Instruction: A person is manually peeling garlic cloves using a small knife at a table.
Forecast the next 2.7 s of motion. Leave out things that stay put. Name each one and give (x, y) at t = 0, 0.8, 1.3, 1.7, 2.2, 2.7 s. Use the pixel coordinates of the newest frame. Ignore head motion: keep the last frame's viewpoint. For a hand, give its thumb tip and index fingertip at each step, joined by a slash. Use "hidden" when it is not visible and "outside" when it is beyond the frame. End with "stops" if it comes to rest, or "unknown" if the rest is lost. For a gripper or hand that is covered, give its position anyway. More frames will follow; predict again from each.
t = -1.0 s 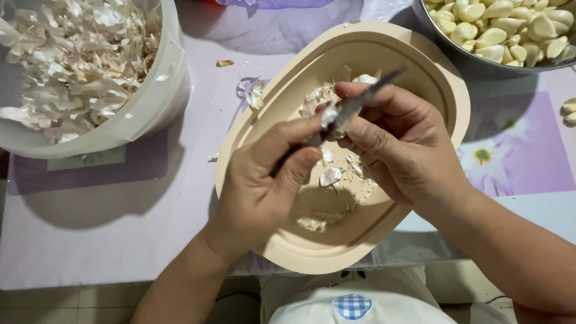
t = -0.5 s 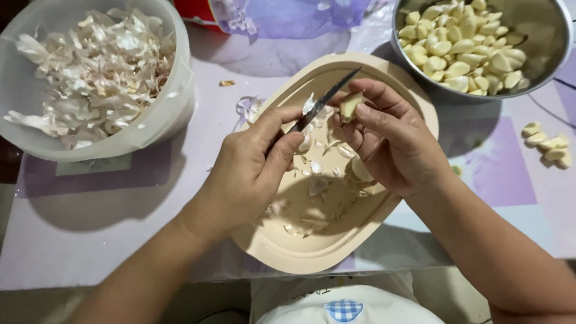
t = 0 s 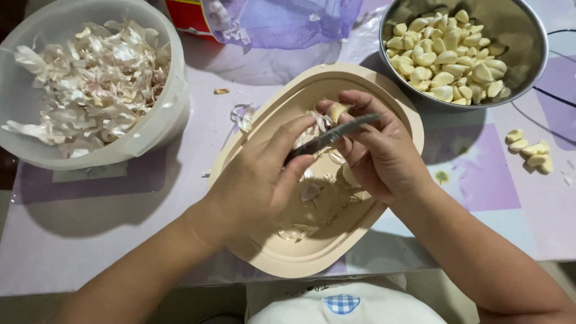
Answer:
small dark-handled knife: (320, 142) (326, 133) (269, 92) (296, 127) (308, 138) (317, 137)
garlic clove: (337, 112) (330, 122) (320, 137) (324, 129) (323, 133) (326, 129)
left hand: (308, 161)/(315, 120) (295, 160)/(313, 120) (255, 121)/(260, 86) (283, 148)/(292, 124) (293, 158)/(304, 121) (296, 163)/(305, 128)
right hand: (344, 120)/(343, 99) (330, 141)/(327, 114) (325, 142)/(319, 121) (329, 135)/(323, 109) (328, 141)/(324, 115) (334, 140)/(321, 115)

